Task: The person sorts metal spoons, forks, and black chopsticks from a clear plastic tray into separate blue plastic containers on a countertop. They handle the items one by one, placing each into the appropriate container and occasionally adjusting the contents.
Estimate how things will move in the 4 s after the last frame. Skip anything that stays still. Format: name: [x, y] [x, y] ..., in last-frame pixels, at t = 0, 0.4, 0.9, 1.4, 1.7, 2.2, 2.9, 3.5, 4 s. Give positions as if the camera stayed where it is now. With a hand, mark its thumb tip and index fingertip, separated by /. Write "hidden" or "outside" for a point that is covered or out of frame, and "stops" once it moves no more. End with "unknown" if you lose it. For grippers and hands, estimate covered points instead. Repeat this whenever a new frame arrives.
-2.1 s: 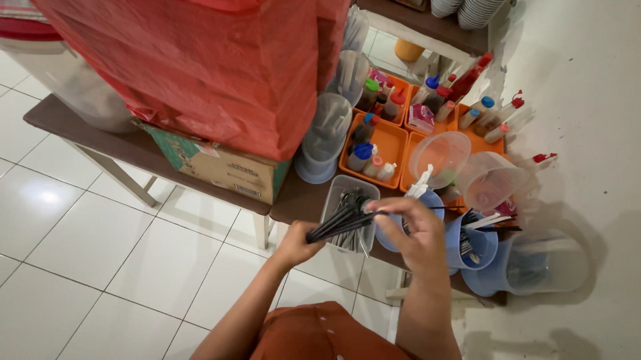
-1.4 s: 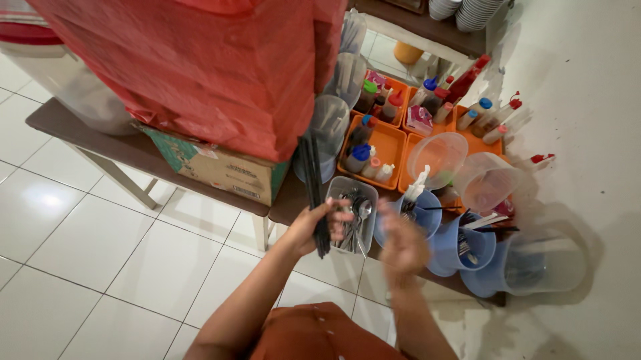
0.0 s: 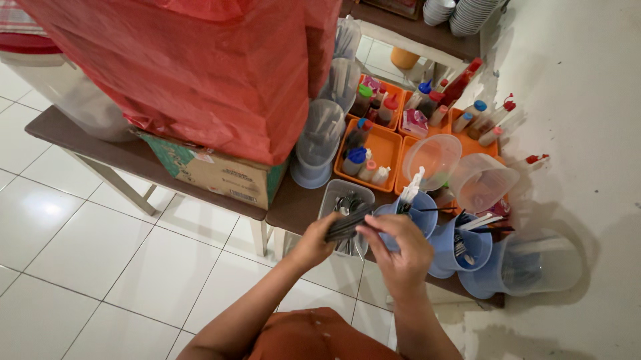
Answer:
bundle of black chopsticks: [348, 223] [350, 219] [324, 206] [317, 183] [345, 212] [348, 215] [338, 205] [358, 201] [366, 253]
left hand: [334, 238]/[343, 218] [349, 238]/[343, 230] [340, 218]/[340, 221] [340, 194]/[340, 195] [337, 224]/[338, 204] [335, 227]/[341, 209] [349, 204]/[356, 211] [358, 229]/[361, 224] [363, 246]/[365, 237]
right hand: [360, 225]/[372, 217] [362, 215]/[374, 209] [512, 201]/[525, 204] [346, 252]/[357, 246] [356, 241]/[368, 227] [345, 240]/[353, 223] [403, 220]/[404, 217] [372, 239]/[387, 192] [345, 235]/[350, 242]

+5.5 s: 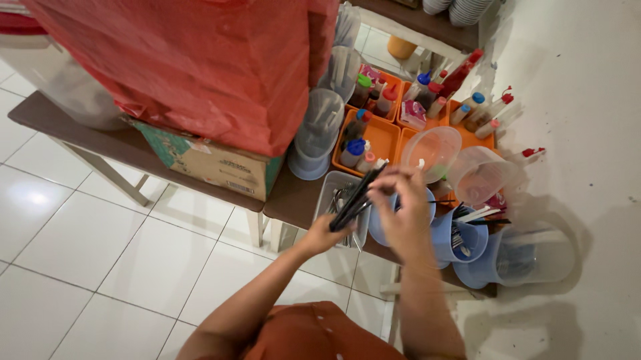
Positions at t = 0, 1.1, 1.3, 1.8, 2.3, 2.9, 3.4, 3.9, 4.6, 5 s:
bundle of black chopsticks: [356, 200] [375, 218] [378, 222] [373, 215] [344, 246] [370, 213] [372, 210] [366, 253] [390, 219] [385, 218]
left hand: [354, 229]/[348, 230] [362, 238]/[360, 236] [356, 234]/[362, 206] [329, 188]/[353, 196] [339, 197]/[336, 218] [341, 222]/[357, 235] [355, 245]/[349, 246] [356, 253]/[357, 242] [366, 257]/[366, 245] [322, 203]/[377, 217]
right hand: [371, 190]/[379, 183] [347, 212]/[355, 214] [369, 207]/[365, 221] [369, 196]/[361, 212] [322, 226]/[326, 234] [359, 192]/[358, 204] [367, 214]/[358, 205] [349, 252]/[349, 250] [384, 210]/[380, 212] [402, 180]/[405, 187]

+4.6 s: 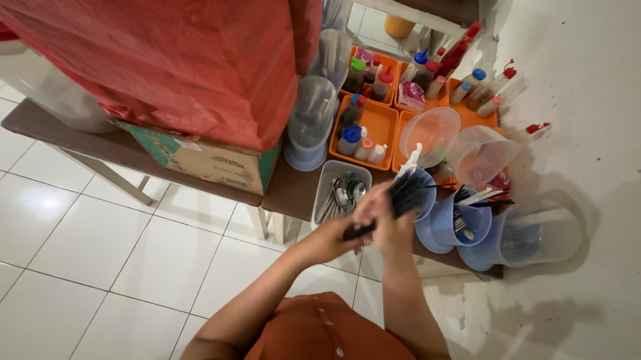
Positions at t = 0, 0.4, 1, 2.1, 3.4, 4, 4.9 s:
bundle of black chopsticks: [389, 207] [386, 205] [376, 208] [518, 226] [439, 174] [400, 182] [400, 182]
left hand: [366, 246]/[366, 233] [318, 193]/[375, 205] [363, 242]/[364, 224] [381, 197]/[361, 160] [404, 175]/[404, 164] [383, 172]/[385, 155] [328, 214]/[324, 212]
right hand: [381, 199]/[378, 201] [402, 165]/[406, 172] [394, 176]/[381, 174] [550, 217]/[520, 228] [432, 159]/[425, 172] [418, 182]/[431, 168] [382, 237]/[382, 229]

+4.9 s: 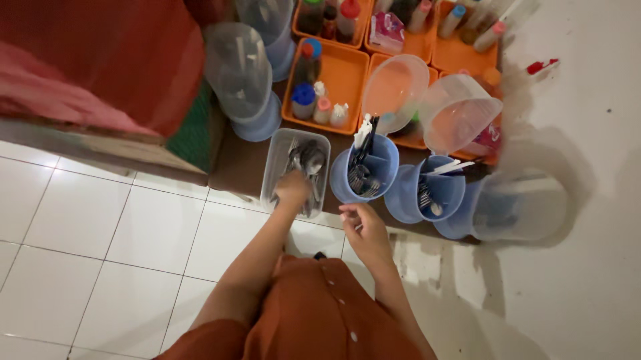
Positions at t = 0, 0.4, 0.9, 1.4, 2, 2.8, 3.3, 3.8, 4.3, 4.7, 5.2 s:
bunch of metal spoons and forks: [303, 165] [285, 166] [288, 204] [268, 202] [296, 194] [316, 194] [296, 206] [267, 224] [256, 201] [281, 202] [281, 211]
metal spoon: hidden hidden hidden [292, 192] [335, 191] [359, 197] [336, 206] [299, 233] [419, 169] [388, 165] hidden
metal fork: hidden hidden hidden hidden hidden hidden hidden hidden hidden [300, 205] [321, 195]
left hand: [303, 184]/[299, 183] [295, 167]/[298, 172] [298, 214]/[297, 203] [272, 211]/[278, 212] [309, 209]/[297, 202] [330, 219]/[327, 214] [311, 233]/[308, 228] [283, 250]/[279, 237] [262, 216]/[268, 210] [293, 219]/[294, 213] [298, 232]/[296, 220]
right hand: [343, 218]/[342, 208] [342, 229]/[341, 221] [287, 214]/[301, 200] [299, 192]/[300, 186] [354, 188]/[348, 186] [376, 205]/[370, 189] [350, 214]/[344, 197] [310, 249]/[305, 231] [441, 164]/[444, 158] [384, 170]/[386, 169] [322, 186]/[318, 187]

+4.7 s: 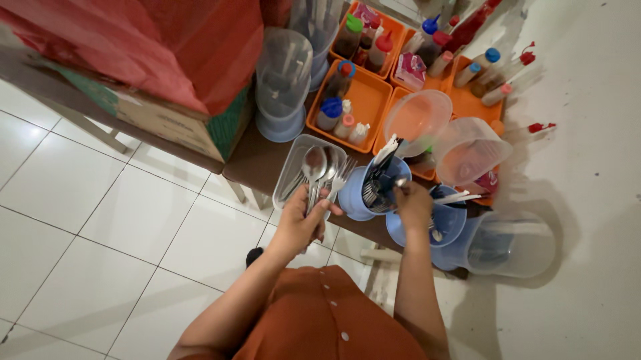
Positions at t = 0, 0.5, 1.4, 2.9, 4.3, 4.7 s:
bunch of metal spoons and forks: [317, 183] [318, 190] [328, 197] [370, 206] [361, 207] [335, 198]
metal fork: [334, 190] [359, 183] [379, 204] [433, 242] hidden hidden
metal spoon: hidden hidden hidden [386, 208] [398, 230] [510, 247]
left hand: [324, 201]/[325, 196] [328, 211]/[328, 201] [341, 220]/[330, 214] [367, 221]/[367, 221] [360, 224]/[370, 222] [337, 210]/[347, 204]
right hand: [395, 189]/[396, 189] [364, 174]/[356, 176] [417, 186]/[405, 184] [442, 243]/[441, 246] [428, 217]/[431, 208] [564, 256]/[573, 256]

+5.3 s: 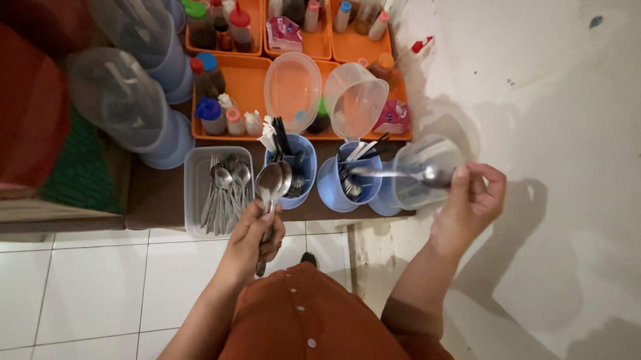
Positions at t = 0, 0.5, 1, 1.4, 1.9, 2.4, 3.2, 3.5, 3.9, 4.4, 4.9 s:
bunch of metal spoons and forks: [270, 200] [283, 193] [294, 204] [292, 193] [316, 212] [335, 224] [368, 169] hidden hidden hidden hidden
metal spoon: [413, 174] [362, 167] hidden hidden hidden hidden hidden hidden hidden hidden hidden
bunch of metal spoons and forks: [222, 195] [222, 195] [222, 195] [222, 195] [222, 195] [222, 195] [222, 195] [222, 195] [225, 180] [219, 179] [195, 225]
left hand: [267, 215]/[279, 209] [282, 215]/[282, 211] [285, 218]/[281, 211] [274, 220]/[277, 202] [301, 228]/[305, 212] [339, 233]/[337, 220] [259, 207]/[254, 196] [236, 194]/[217, 186] [247, 193]/[233, 188] [235, 181]/[232, 187] [259, 203]/[251, 198]
right hand: [458, 169]/[470, 167] [365, 162]/[367, 158] [335, 177]/[307, 171] [321, 189]/[315, 162] [342, 207]/[331, 179] [344, 216]/[333, 208] [374, 167]/[372, 155] [328, 186]/[329, 173] [311, 211]/[311, 197] [307, 220]/[305, 206] [267, 184]/[270, 169]

